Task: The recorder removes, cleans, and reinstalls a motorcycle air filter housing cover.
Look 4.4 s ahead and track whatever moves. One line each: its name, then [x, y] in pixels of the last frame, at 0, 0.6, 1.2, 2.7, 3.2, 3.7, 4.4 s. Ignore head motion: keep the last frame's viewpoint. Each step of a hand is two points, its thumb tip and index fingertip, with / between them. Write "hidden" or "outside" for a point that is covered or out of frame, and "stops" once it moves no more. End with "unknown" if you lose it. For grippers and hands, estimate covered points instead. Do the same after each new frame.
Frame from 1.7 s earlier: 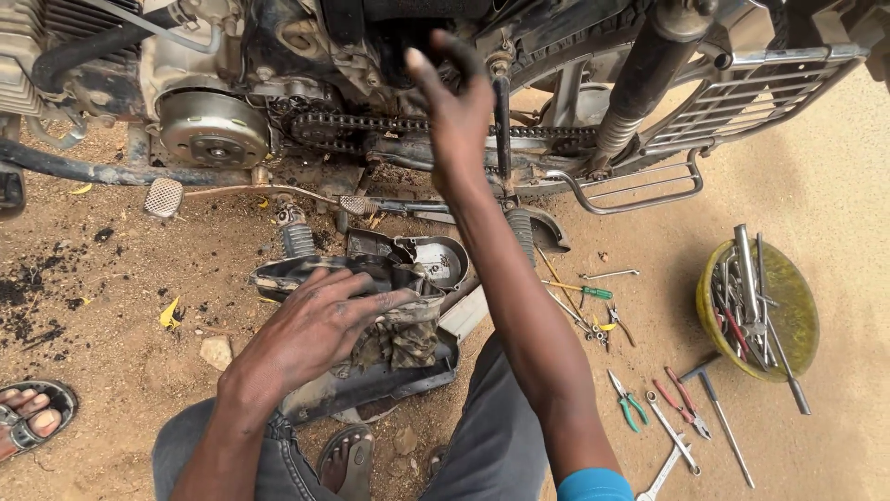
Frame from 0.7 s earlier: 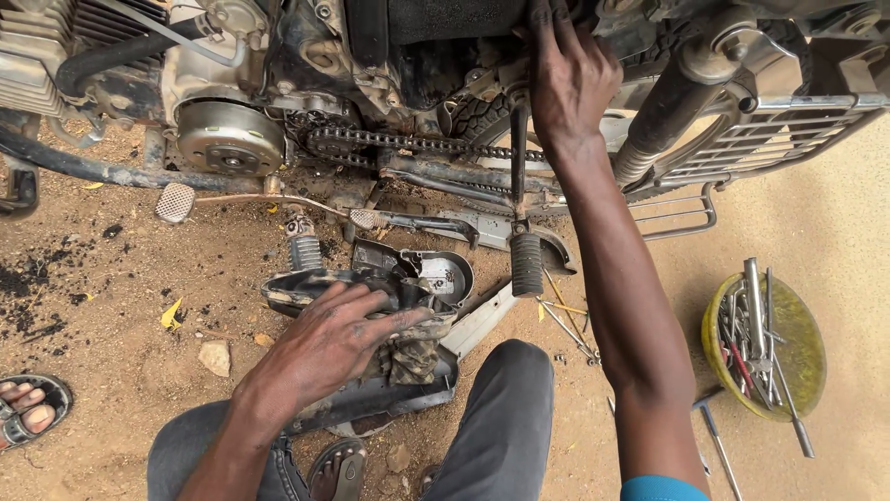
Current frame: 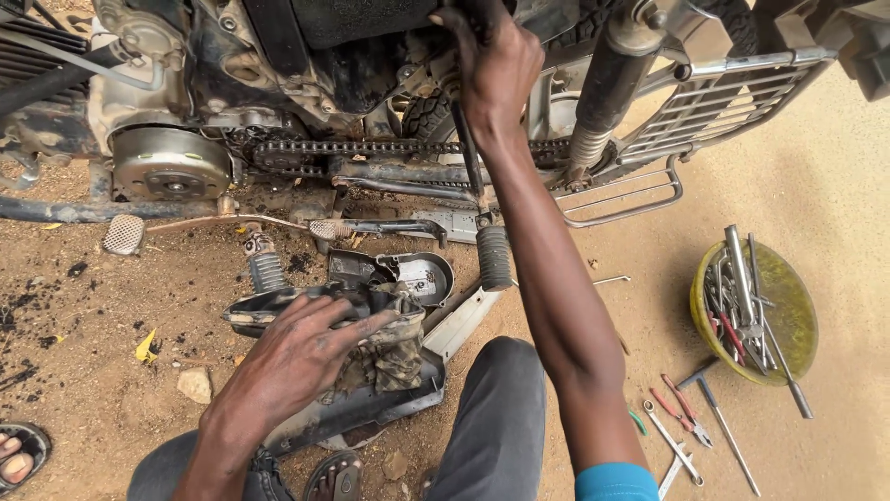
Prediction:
black plastic air filter cover: [323, 310] [326, 314] [324, 320] [416, 213] [368, 136] [369, 131] [339, 92]
left hand: [339, 348]/[390, 312] [345, 347]/[390, 310] [348, 344]/[392, 311] [374, 276]/[311, 268] [300, 186]/[214, 133] [318, 207]/[291, 195] [289, 147]/[195, 61]
right hand: [453, 3]/outside [447, 3]/outside [435, 21]/outside [464, 224]/[513, 178] [426, 152]/[485, 94] [434, 144]/[475, 83] [420, 112]/[468, 53]

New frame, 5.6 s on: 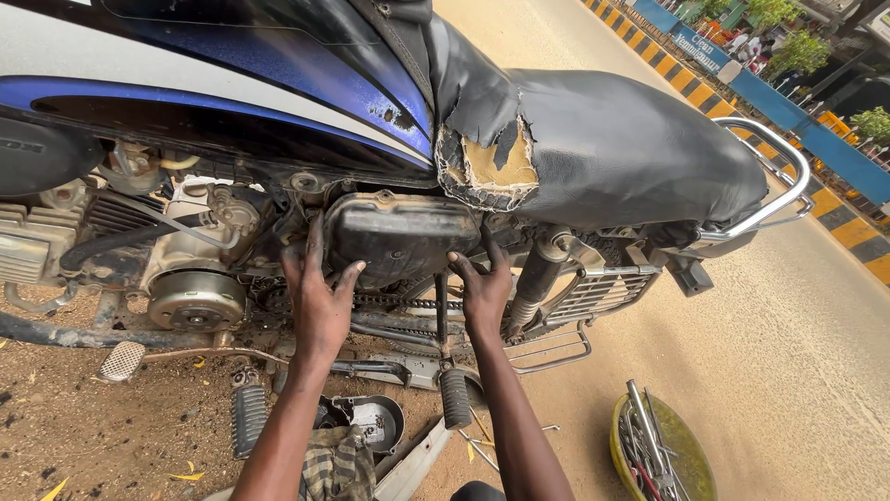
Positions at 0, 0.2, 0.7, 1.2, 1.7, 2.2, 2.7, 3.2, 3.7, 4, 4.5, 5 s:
black plastic air filter cover: [400, 237] [401, 234] [399, 231] [402, 234] [398, 232] [400, 233] [401, 226] [402, 227] [403, 241] [402, 266] [419, 267] [402, 239]
left hand: [359, 268]/[318, 219] [358, 266]/[316, 219] [360, 264]/[316, 218] [362, 261]/[320, 215] [356, 262]/[315, 214] [356, 263]/[316, 218] [360, 256]/[322, 212] [360, 253]/[317, 206] [369, 271]/[308, 227] [361, 302]/[300, 267] [370, 303]/[343, 267] [388, 226]/[298, 252]
right hand: [450, 255]/[482, 225] [449, 254]/[484, 225] [451, 252]/[482, 228] [452, 250]/[481, 230] [439, 259]/[480, 235] [441, 257]/[478, 233] [437, 248]/[473, 228] [440, 250]/[473, 228] [451, 257]/[478, 230] [449, 276]/[479, 245] [485, 255]/[490, 230] [469, 248]/[476, 224]

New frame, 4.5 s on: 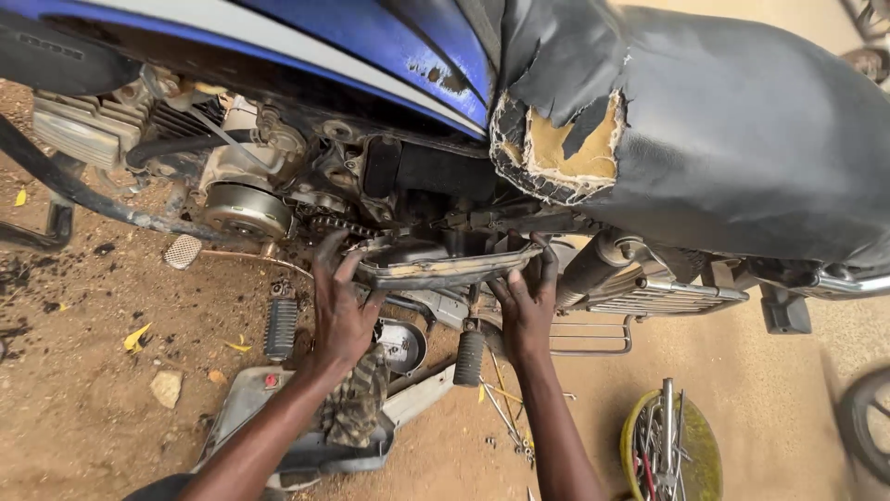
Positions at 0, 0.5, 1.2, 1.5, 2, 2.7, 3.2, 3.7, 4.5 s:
black plastic air filter cover: [445, 264] [431, 237] [427, 254] [440, 240] [437, 224] [445, 223] [447, 221] [449, 223] [458, 228]
left hand: [388, 284]/[364, 249] [412, 233]/[321, 223] [467, 233]/[306, 234] [485, 238]/[309, 212] [478, 227]/[304, 191] [477, 224]/[318, 202] [474, 218]/[321, 191] [475, 224]/[323, 188] [485, 212]/[345, 170]
right hand: [518, 272]/[534, 240] [502, 262]/[519, 233] [524, 267]/[531, 257] [523, 254]/[522, 231] [532, 248]/[531, 232] [538, 244]/[538, 226] [534, 246]/[533, 231] [532, 255]/[531, 233] [534, 263]/[533, 255]

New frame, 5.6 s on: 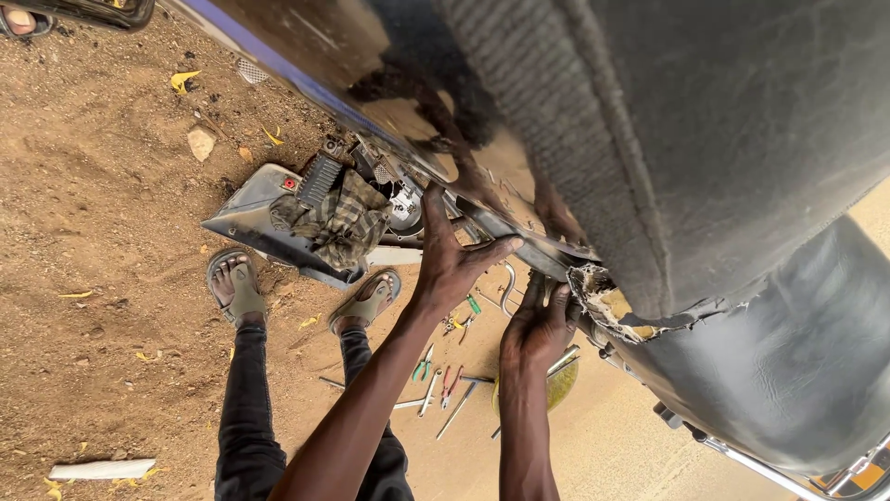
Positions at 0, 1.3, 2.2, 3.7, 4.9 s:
black plastic air filter cover: [517, 241] [503, 206] [503, 195] [415, 243] [417, 245]
left hand: [514, 244]/[448, 179] [505, 204]/[434, 133] [494, 205]/[437, 135] [387, 195]/[386, 158] [374, 249]/[388, 170]
right hand: [565, 288]/[572, 277] [562, 269]/[568, 258] [558, 265]/[568, 260] [548, 223]/[553, 202] [542, 205]/[552, 186]

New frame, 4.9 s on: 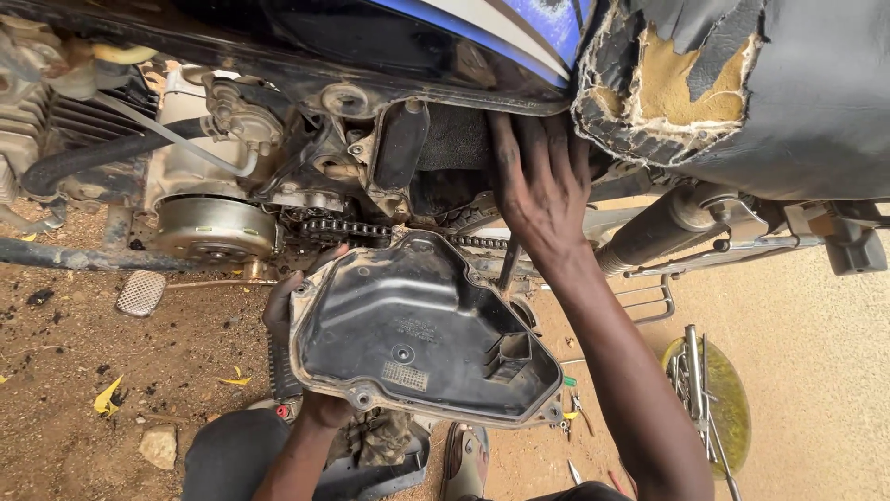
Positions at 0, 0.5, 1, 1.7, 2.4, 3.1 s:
black plastic air filter cover: [417, 334] [411, 316] [427, 313] [474, 258] [456, 202] [454, 183]
left hand: [360, 397]/[292, 277] [358, 387]/[281, 268] [375, 383]/[302, 266] [424, 286]/[349, 225] [415, 238]/[338, 192] [413, 223]/[328, 174]
right hand: [516, 150]/[499, 104] [545, 188]/[578, 160] [561, 172]/[555, 142] [533, 285]/[549, 256] [525, 232]/[533, 210] [525, 211]/[538, 186]

